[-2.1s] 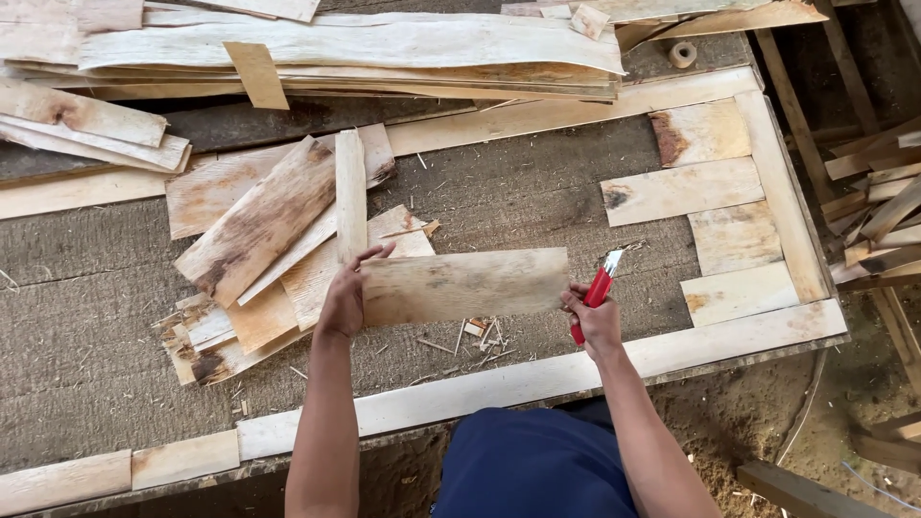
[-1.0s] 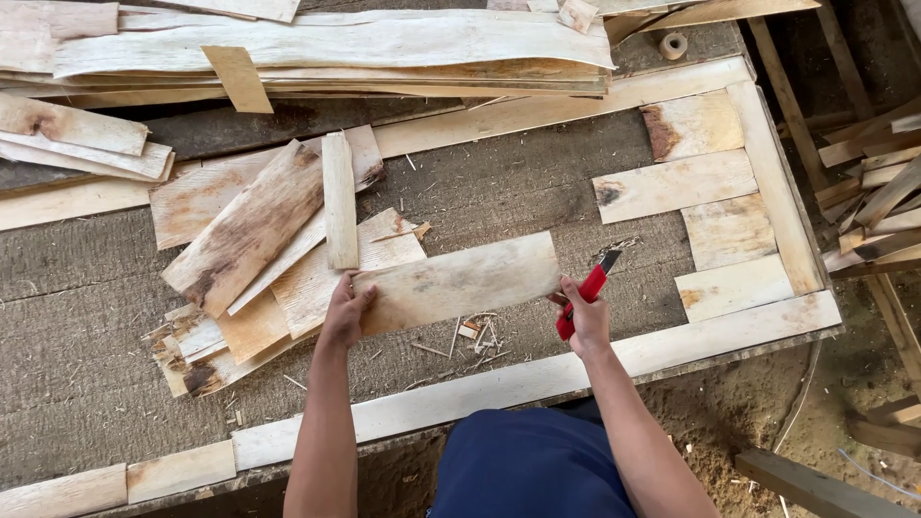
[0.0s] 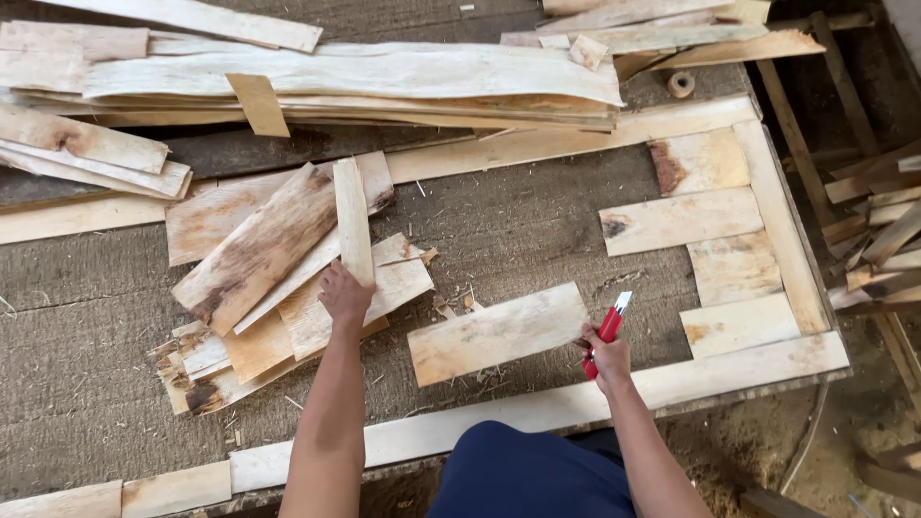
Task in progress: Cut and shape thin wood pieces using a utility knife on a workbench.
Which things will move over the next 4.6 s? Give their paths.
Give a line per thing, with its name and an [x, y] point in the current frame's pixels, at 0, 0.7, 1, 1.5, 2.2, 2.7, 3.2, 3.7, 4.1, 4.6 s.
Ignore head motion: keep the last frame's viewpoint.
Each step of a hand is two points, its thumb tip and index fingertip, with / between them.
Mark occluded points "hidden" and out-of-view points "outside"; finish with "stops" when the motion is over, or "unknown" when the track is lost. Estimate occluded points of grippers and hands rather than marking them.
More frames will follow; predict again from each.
wide pale wood veneer piece: [499, 334] [515, 316] [519, 319] [519, 319] [507, 309] stops
narrow pale wood strip: [354, 224] [475, 249] [524, 331] [562, 326] [597, 285] [567, 300] stops
red utility knife: [607, 332] [600, 307] [626, 306] [599, 335] [631, 316] [600, 320] stops
left hand: [375, 284]/[339, 267] [466, 316]/[458, 311] [465, 310]/[448, 310] [530, 266]/[510, 263] [528, 335]/[517, 285] [557, 311]/[547, 280] [570, 320]/[555, 284] [566, 321]/[552, 283] [567, 321]/[540, 280] [564, 315]/[549, 284]
right hand: [580, 324]/[585, 326] [578, 310]/[581, 309] [610, 306]/[602, 304] [584, 358]/[581, 346] [611, 324]/[608, 315] [580, 332]/[581, 324] stops

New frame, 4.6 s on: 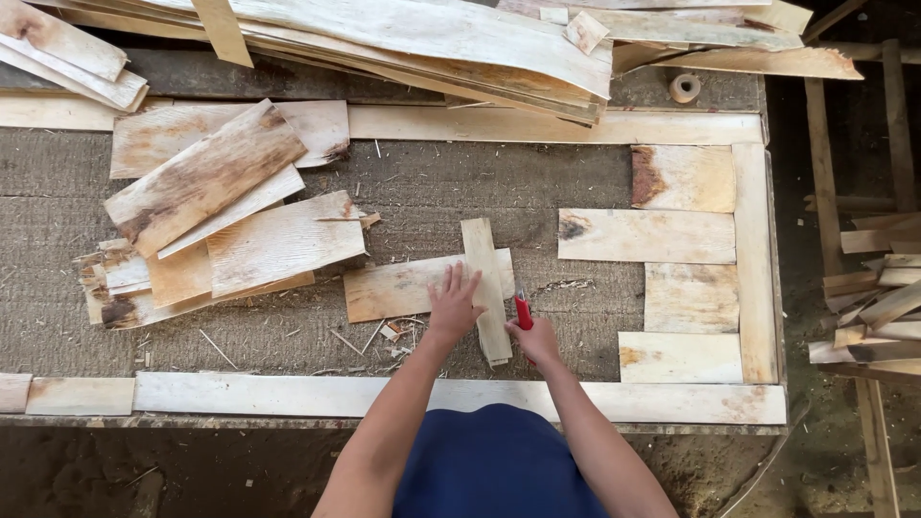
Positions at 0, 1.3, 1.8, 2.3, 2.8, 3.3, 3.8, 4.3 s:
narrow pale wood strip: [486, 291] [484, 289] [484, 282] [481, 275] stops
right hand: [508, 325]/[509, 325] [504, 324]/[505, 324] [505, 318]/[505, 318] [504, 331]/[506, 331] [505, 330]/[509, 327] [505, 328]/[509, 325] [503, 329]/[508, 325] [515, 315]/[526, 314]

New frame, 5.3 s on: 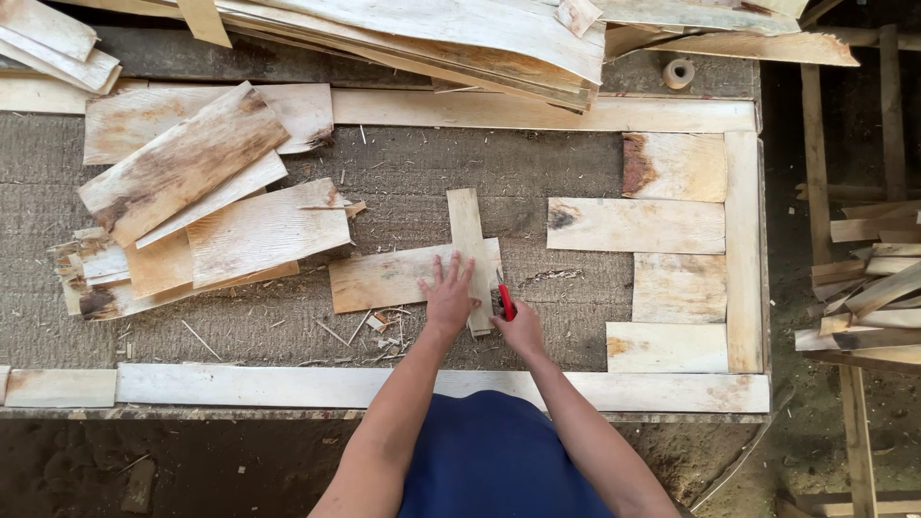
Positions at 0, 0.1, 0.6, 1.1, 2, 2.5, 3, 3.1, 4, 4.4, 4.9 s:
red utility knife: [507, 304] [508, 303] [515, 302] [500, 274] [491, 284] [497, 312] [495, 261] [494, 260] [494, 299] [497, 311] [491, 255]
right hand: [488, 319]/[497, 315] [489, 321]/[497, 316] [496, 305]/[500, 321] [490, 282]/[501, 288] [480, 299]/[490, 302] [485, 324]/[497, 332] [488, 269]/[497, 275] [485, 272]/[497, 275] [487, 312]/[497, 315] [486, 318]/[497, 325] [475, 266]/[487, 271]

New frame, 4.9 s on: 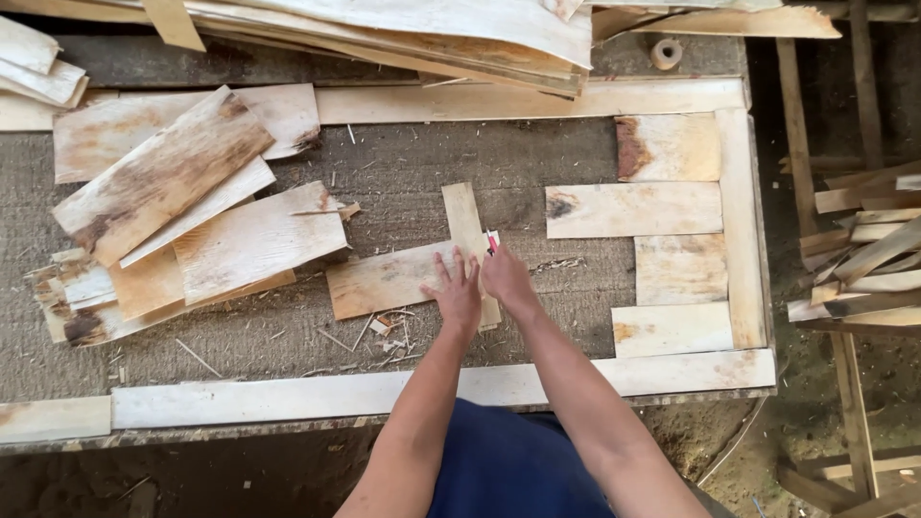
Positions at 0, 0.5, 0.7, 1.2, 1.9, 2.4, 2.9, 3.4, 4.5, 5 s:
red utility knife: [494, 249] [493, 261] [498, 286] [504, 302] [496, 249] [492, 250] [502, 299] [505, 280] [493, 257] [506, 314]
right hand: [479, 261]/[491, 265] [484, 271]/[494, 275] [489, 294]/[499, 297] [498, 309]/[508, 315] [484, 262]/[498, 265] [482, 266]/[493, 269] [495, 310]/[504, 311] [494, 288]/[507, 296] [480, 272]/[493, 278] [498, 324]/[510, 330]

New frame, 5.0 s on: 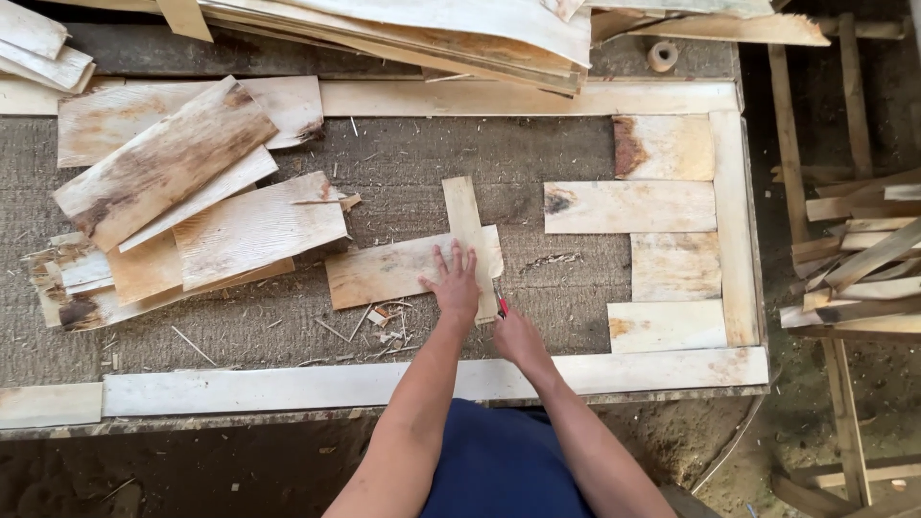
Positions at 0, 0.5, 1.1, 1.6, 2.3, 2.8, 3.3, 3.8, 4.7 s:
red utility knife: [502, 308] [496, 251] [487, 232] [485, 236] [506, 307] [501, 256] [487, 236] [488, 246] [509, 305]
right hand: [495, 317]/[506, 324] [486, 266]/[496, 275] [475, 257]/[489, 265] [475, 262]/[486, 270] [496, 316]/[505, 324] [488, 270]/[499, 277] [476, 257]/[490, 263] [478, 273]/[488, 277] [481, 323]/[506, 313]

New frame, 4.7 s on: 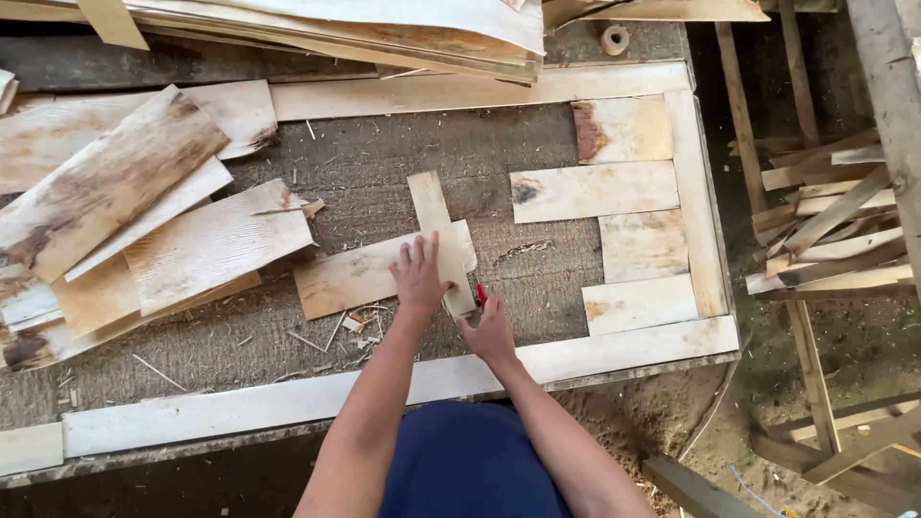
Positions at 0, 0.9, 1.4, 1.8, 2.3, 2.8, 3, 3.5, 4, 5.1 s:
wide pale wood veneer piece: [384, 270] [392, 276] [391, 287] [405, 295] [382, 319] [392, 320] [379, 320] [389, 320] [364, 327] [377, 307]
narrow pale wood strip: [442, 245] [469, 228] [361, 291] stops
red utility knife: [482, 296] [500, 283] [471, 329] [488, 351] stops
left hand: [453, 286]/[435, 234] [423, 314]/[414, 241] [422, 324]/[427, 253] [454, 332]/[454, 258] [471, 261]/[456, 284] [473, 256]/[460, 277] [461, 248]/[449, 273] [455, 244]/[447, 269] [448, 237]/[435, 250] [467, 278]/[445, 276]
right hand: [458, 318]/[482, 305] [477, 297]/[499, 290] [479, 292]/[482, 296] [497, 245]/[498, 273] [473, 255]/[481, 287] [477, 249]/[477, 291] [482, 248]/[476, 288] [452, 258]/[436, 297] [440, 293]/[440, 266] [452, 310]/[444, 291]

